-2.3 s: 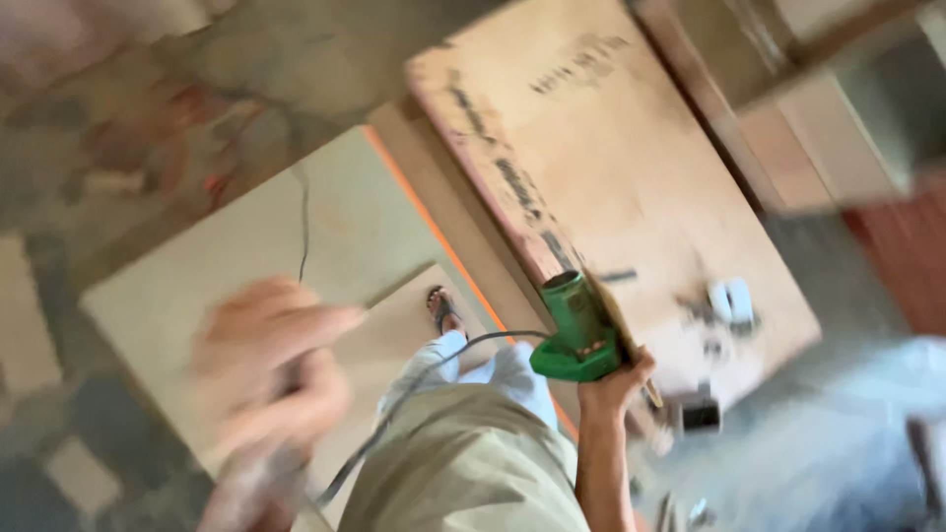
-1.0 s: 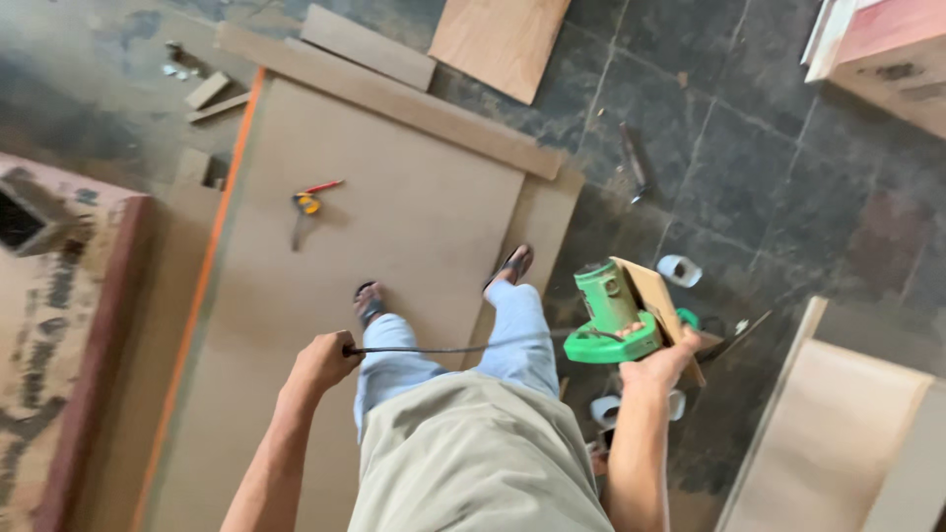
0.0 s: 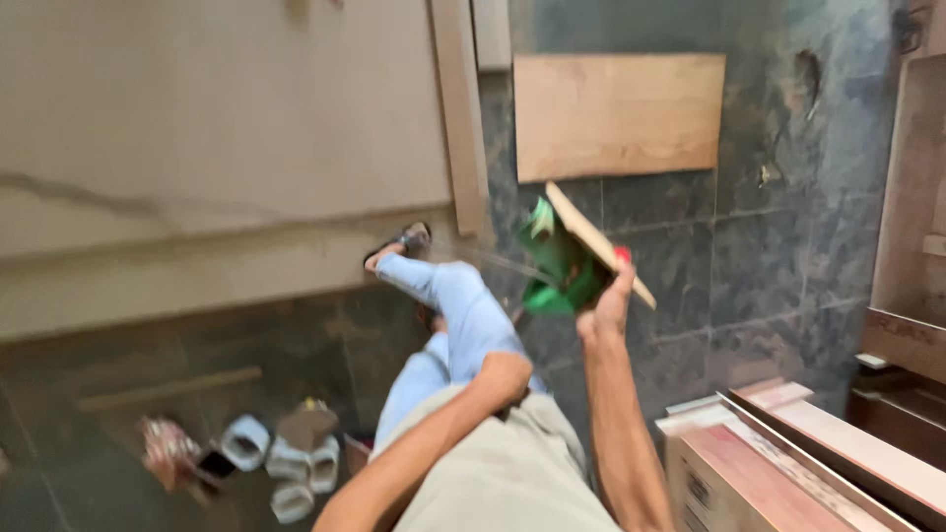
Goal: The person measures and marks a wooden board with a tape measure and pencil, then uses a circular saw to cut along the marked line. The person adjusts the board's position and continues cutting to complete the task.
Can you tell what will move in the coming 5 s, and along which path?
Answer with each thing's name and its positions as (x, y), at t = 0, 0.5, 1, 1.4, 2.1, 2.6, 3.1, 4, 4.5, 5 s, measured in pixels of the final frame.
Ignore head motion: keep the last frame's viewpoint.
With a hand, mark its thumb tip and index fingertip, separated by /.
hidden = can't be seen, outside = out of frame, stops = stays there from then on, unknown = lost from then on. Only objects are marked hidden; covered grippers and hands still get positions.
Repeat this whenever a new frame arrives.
green circular saw with wooden base plate: (573, 257) (577, 189) (581, 114) (584, 45) (588, 33) (588, 33) outside outside outside (584, 19)
left hand: (523, 390)/(519, 380) (544, 308)/(542, 313) (538, 309)/(527, 319) (500, 78)/(496, 61) outside (492, 0)/outside outside (480, 23)/outside (482, 27)/outside (496, 95)/(493, 100)
right hand: (624, 254)/(602, 242) (621, 159)/(599, 160) (609, 89)/(593, 100) (600, 34)/(591, 33) (590, 62)/(577, 68) (589, 67)/(582, 62) outside outside outside (585, 50)/(586, 50)

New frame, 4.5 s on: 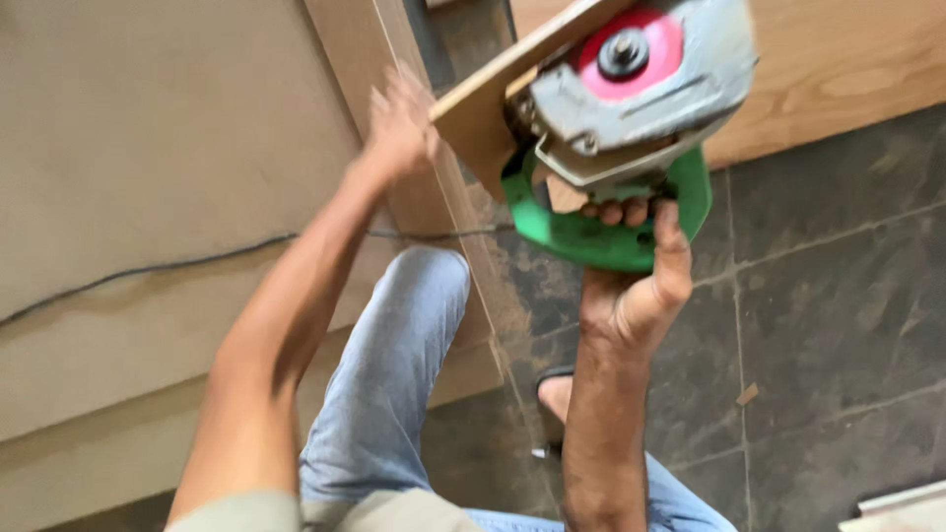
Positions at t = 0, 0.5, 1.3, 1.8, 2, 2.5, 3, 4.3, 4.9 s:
green circular saw with wooden base plate: (606, 118) (683, 252) (574, 288) (571, 286) (569, 282) (571, 281) (602, 286) (567, 276) (564, 254)
left hand: (435, 134)/(420, 73) (468, 397)/(468, 383) (459, 199)/(425, 89) (461, 199)/(425, 90) (460, 202)/(426, 93) (461, 200)/(425, 91) (464, 200)/(429, 92) (458, 197)/(422, 86) (454, 187)/(424, 85)
right hand: (675, 211)/(655, 205) (687, 297)/(689, 286) (568, 323)/(577, 313) (564, 316)/(571, 309) (563, 313)/(570, 309) (562, 309)/(568, 306) (593, 313)/(602, 309) (560, 307)/(568, 306) (557, 281)/(563, 279)

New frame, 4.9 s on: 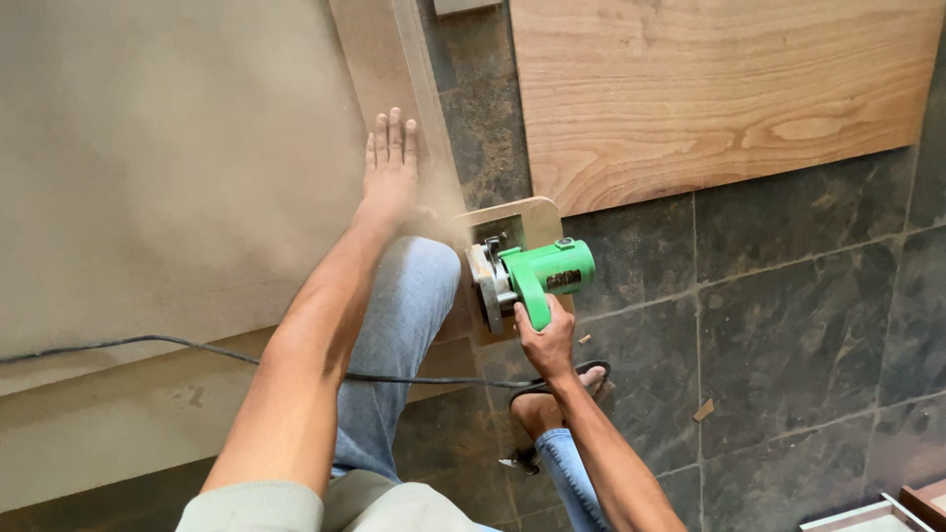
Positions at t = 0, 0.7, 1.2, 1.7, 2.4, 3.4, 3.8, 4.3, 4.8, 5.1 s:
green circular saw with wooden base plate: (523, 275) (512, 208) (502, 160) (496, 120) (496, 95) outside outside outside outside outside
left hand: (429, 215)/(409, 120) (432, 214)/(407, 115) (431, 208)/(406, 110) (432, 203)/(405, 102) outside outside outside outside outside outside
right hand: (517, 304)/(524, 303) (503, 234)/(511, 237) (494, 180)/(503, 185) (487, 139)/(493, 143) (485, 126)/(495, 135) outside outside outside outside outside

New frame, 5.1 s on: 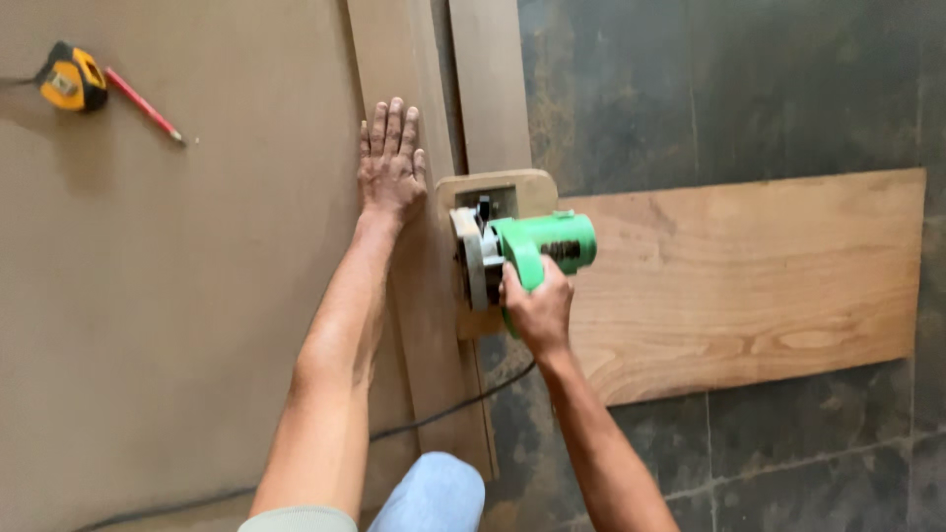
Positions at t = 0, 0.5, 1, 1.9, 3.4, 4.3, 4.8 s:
green circular saw with wooden base plate: (513, 248) (511, 203) (497, 110) (481, 83) outside outside outside
left hand: (416, 156)/(408, 111) (414, 138)/(404, 91) (413, 128)/(405, 81) (388, 27)/outside (401, 18)/outside (401, 29)/outside (405, 25)/outside
right hand: (506, 264)/(511, 272) (497, 223)/(503, 231) (483, 116)/(491, 129) (470, 102)/(478, 115) outside outside outside

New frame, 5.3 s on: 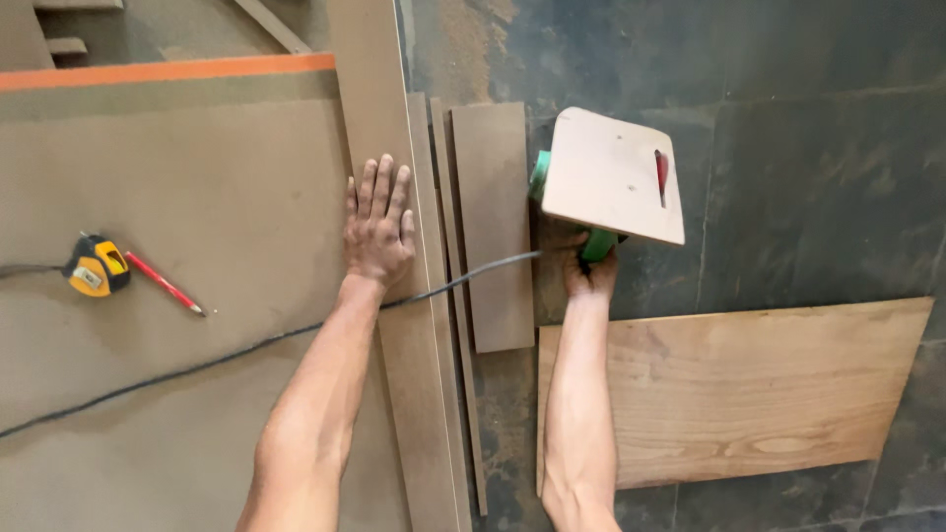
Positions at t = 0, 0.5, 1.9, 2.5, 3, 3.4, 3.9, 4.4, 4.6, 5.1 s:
green circular saw with wooden base plate: (606, 185) (603, 174) (497, 228) (494, 232) (489, 176) (488, 103) (508, 149) (591, 184) (604, 198) (606, 190)
right hand: (612, 232)/(606, 221) (618, 220)/(612, 207) (475, 248)/(483, 245) (475, 260)/(482, 257) (466, 191)/(474, 193) (462, 102)/(467, 107) (533, 154)/(529, 153) (623, 234)/(614, 223) (612, 252)/(605, 242) (413, 392)/(456, 366)

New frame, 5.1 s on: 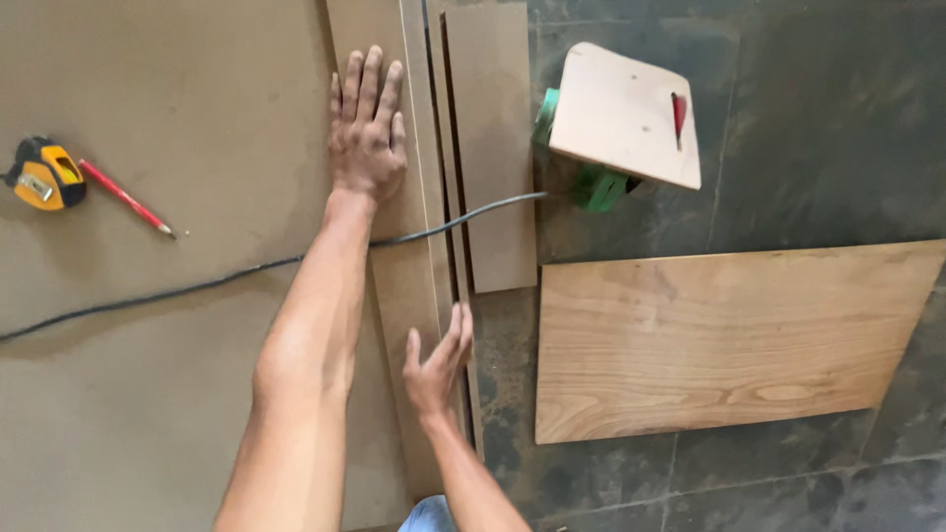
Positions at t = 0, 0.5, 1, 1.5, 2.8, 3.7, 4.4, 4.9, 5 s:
long MDF guide strip: (396, 222) (439, 289) (404, 338) (401, 335) (503, 387) stops
left hand: (395, 119)/(396, 67) (367, 303)/(352, 268) (353, 406)/(344, 375) (343, 408)/(336, 380) (358, 401)/(355, 368) (382, 398)/(370, 370) (383, 402)/(370, 372) (380, 393)/(371, 360) (378, 395)/(369, 364)
right hand: (415, 336)/(461, 310) (438, 336)/(478, 313) (406, 405)/(442, 382) (388, 441)/(452, 425) (513, 432)/(508, 418) (470, 440)/(478, 432) (465, 440)/(473, 437) (468, 428)/(478, 426) (465, 430)/(477, 427)

